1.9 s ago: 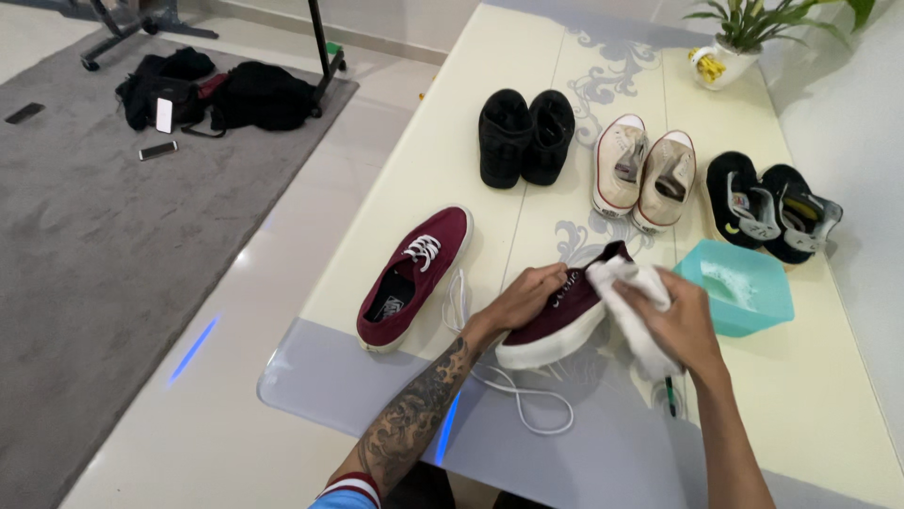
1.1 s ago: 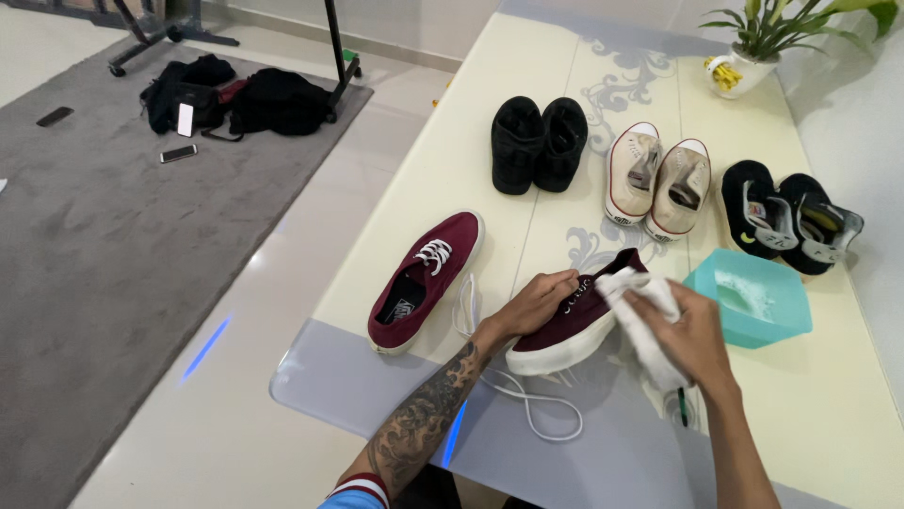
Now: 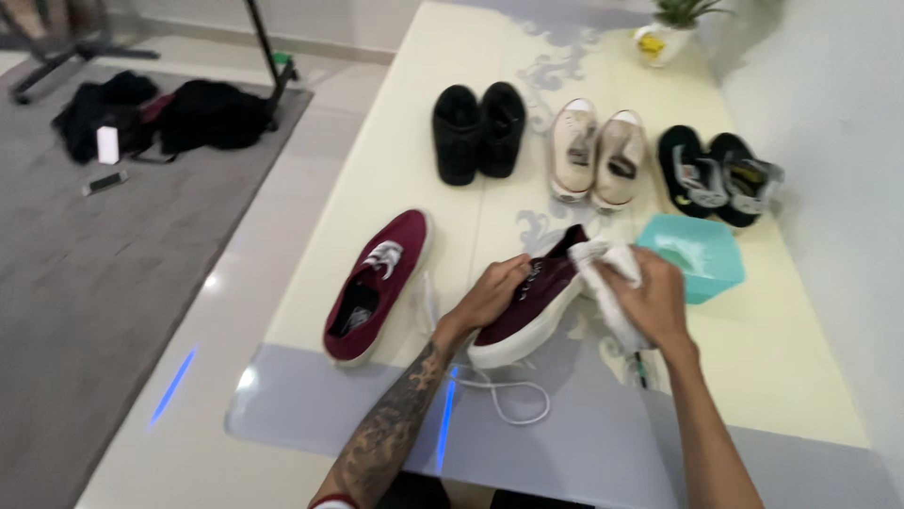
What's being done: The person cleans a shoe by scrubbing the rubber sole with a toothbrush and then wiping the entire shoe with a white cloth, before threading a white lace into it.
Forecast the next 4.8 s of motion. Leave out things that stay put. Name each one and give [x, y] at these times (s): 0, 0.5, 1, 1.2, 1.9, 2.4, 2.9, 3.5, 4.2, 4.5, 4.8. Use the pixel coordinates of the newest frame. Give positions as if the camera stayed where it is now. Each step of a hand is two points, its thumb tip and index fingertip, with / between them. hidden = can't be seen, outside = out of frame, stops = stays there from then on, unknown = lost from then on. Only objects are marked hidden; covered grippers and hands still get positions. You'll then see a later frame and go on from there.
dark maroon canvas sneaker: [533, 301] [533, 302] [533, 298] [532, 295] [533, 292] [534, 293] [531, 298] [529, 300] [498, 292] stops
white cloth: [612, 288] [597, 307] [618, 286] [603, 309] [600, 315] [613, 298] [611, 307] [603, 311] [560, 299] [557, 311] [558, 307]
left hand: [526, 262]/[531, 282] [529, 258]/[531, 284] [524, 255]/[530, 281] [525, 253]/[528, 280] [522, 254]/[525, 277] [525, 255]/[530, 278] [525, 264]/[527, 284] [521, 261]/[525, 282] [486, 254]/[492, 266] stops
right hand: [593, 267]/[609, 265] [570, 306]/[583, 296] [603, 271]/[614, 262] [575, 303]/[580, 284] [569, 308]/[578, 291] [600, 275]/[605, 270] [596, 280]/[605, 272] [586, 288]/[595, 277] [536, 279]/[546, 268] [532, 290]/[539, 279] [532, 285]/[542, 275]

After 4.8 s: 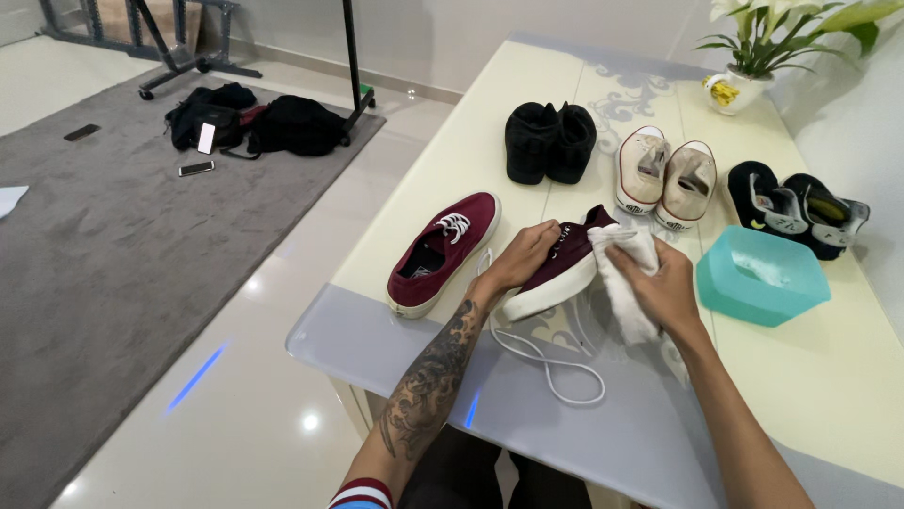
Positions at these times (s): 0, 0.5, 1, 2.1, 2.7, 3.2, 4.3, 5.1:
dark maroon canvas sneaker: [564, 266] [563, 267] [563, 267] [560, 269] [560, 268] [565, 273] [602, 292] [622, 259]
white cloth: [626, 277] [627, 283] [626, 285] [626, 288] [631, 289] [635, 279] [826, 403] [832, 400]
left hand: [556, 229]/[561, 246] [556, 229]/[561, 249] [557, 231]/[561, 251] [559, 229]/[548, 249] [560, 229]/[547, 247] [563, 232]/[568, 247] [626, 253]/[608, 274] [626, 225]/[623, 222]
right hand: [602, 251]/[612, 246] [602, 256]/[614, 246] [599, 261]/[608, 253] [605, 264]/[605, 256] [608, 262]/[609, 251] [619, 249]/[626, 243] [794, 363]/[804, 384] [629, 260]/[667, 295]

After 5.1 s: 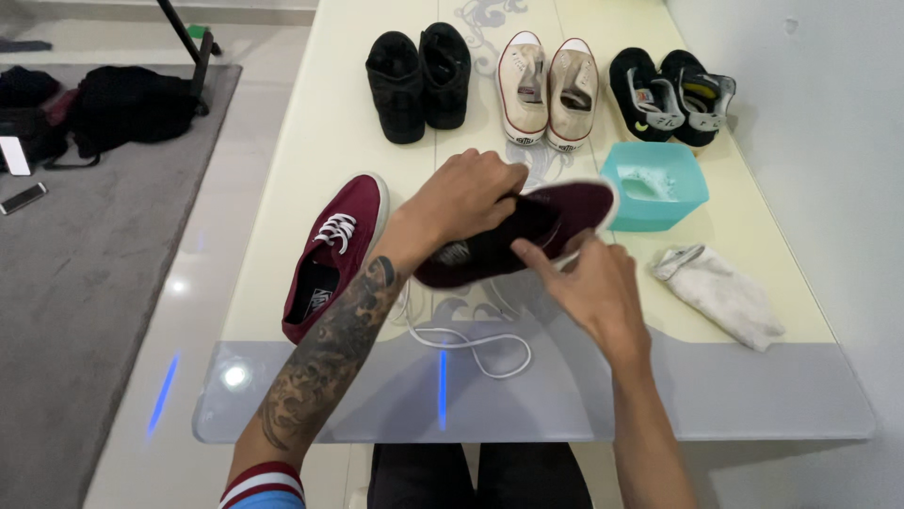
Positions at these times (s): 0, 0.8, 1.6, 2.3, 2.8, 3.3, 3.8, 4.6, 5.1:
dark maroon canvas sneaker: [516, 233] [553, 259] [525, 259] [525, 265] [521, 268] [522, 269] [521, 268] [518, 266] [523, 258]
white shoelace: [452, 339] [443, 336] [467, 328] [451, 306] [434, 292] [433, 286] [430, 292] [432, 290] [463, 280]
left hand: [511, 197]/[507, 192] [419, 217]/[414, 218] [546, 129]/[546, 107] [535, 220]/[514, 222] [523, 243]/[513, 230] [520, 242]/[517, 228] [521, 240]/[518, 225] [512, 221]/[507, 220] [471, 231]/[463, 224]
right hand: [520, 245]/[565, 258] [588, 248]/[589, 238] [526, 203]/[524, 190] [541, 203]/[543, 193] [525, 208]/[527, 194] [516, 211]/[524, 204] [528, 217]/[521, 195] [531, 244]/[525, 192] [550, 228]/[542, 198]

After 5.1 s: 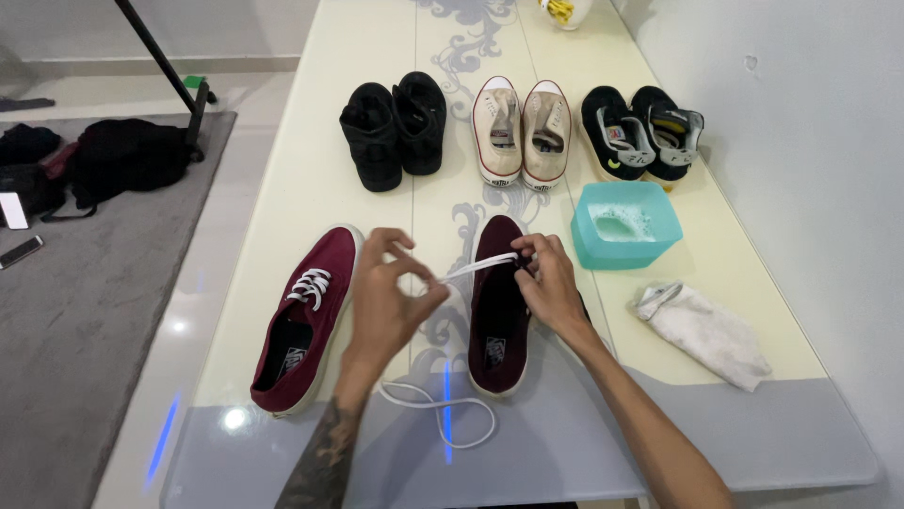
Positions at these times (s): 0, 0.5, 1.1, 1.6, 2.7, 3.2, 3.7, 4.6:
white shoelace: [431, 339] [420, 346] [435, 337] [434, 336] [430, 335] [440, 330] [441, 314] [484, 268]
left hand: [437, 288]/[429, 282] [396, 336]/[402, 320] [478, 240]/[478, 258] [482, 234]/[483, 253] [462, 239]/[464, 242] [476, 234]/[481, 239] [476, 228]/[483, 239] [463, 223]/[469, 240]
right hand: [524, 274]/[515, 244] [515, 265]/[497, 247] [507, 241]/[498, 244] [519, 227]/[511, 236] [504, 236]/[491, 225] [480, 240]/[471, 240] [483, 235]/[480, 250] [504, 217]/[501, 237]

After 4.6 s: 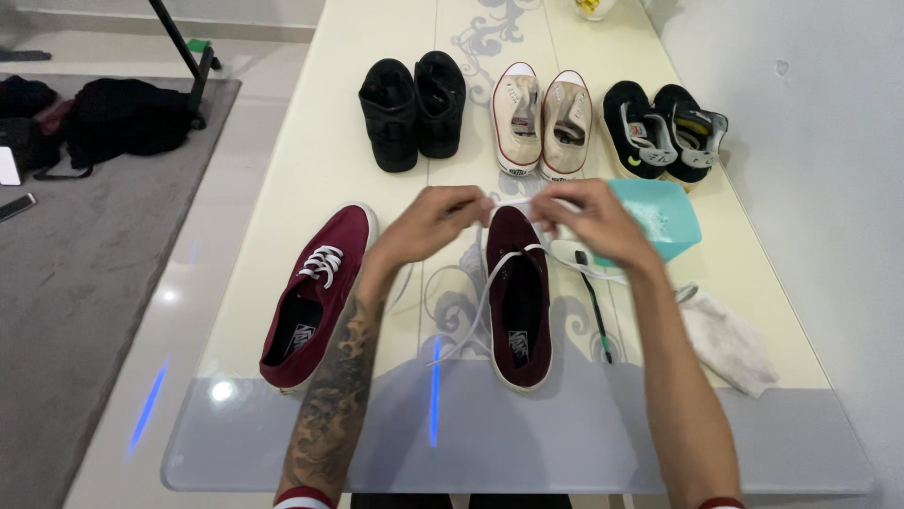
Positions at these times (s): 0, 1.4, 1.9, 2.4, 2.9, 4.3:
white shoelace: [508, 252] [517, 221] [513, 233] [504, 235] [505, 238] [517, 266]
left hand: [491, 204]/[495, 223] [473, 236]/[474, 225] [486, 242]/[491, 221] [500, 245]/[494, 219] [521, 270]/[511, 215] [494, 207]/[510, 226]
right hand: [533, 201]/[528, 222] [520, 256]/[521, 265] [520, 264]/[516, 257] [512, 257]/[509, 253] [518, 257]/[521, 252] [530, 246]/[529, 251]

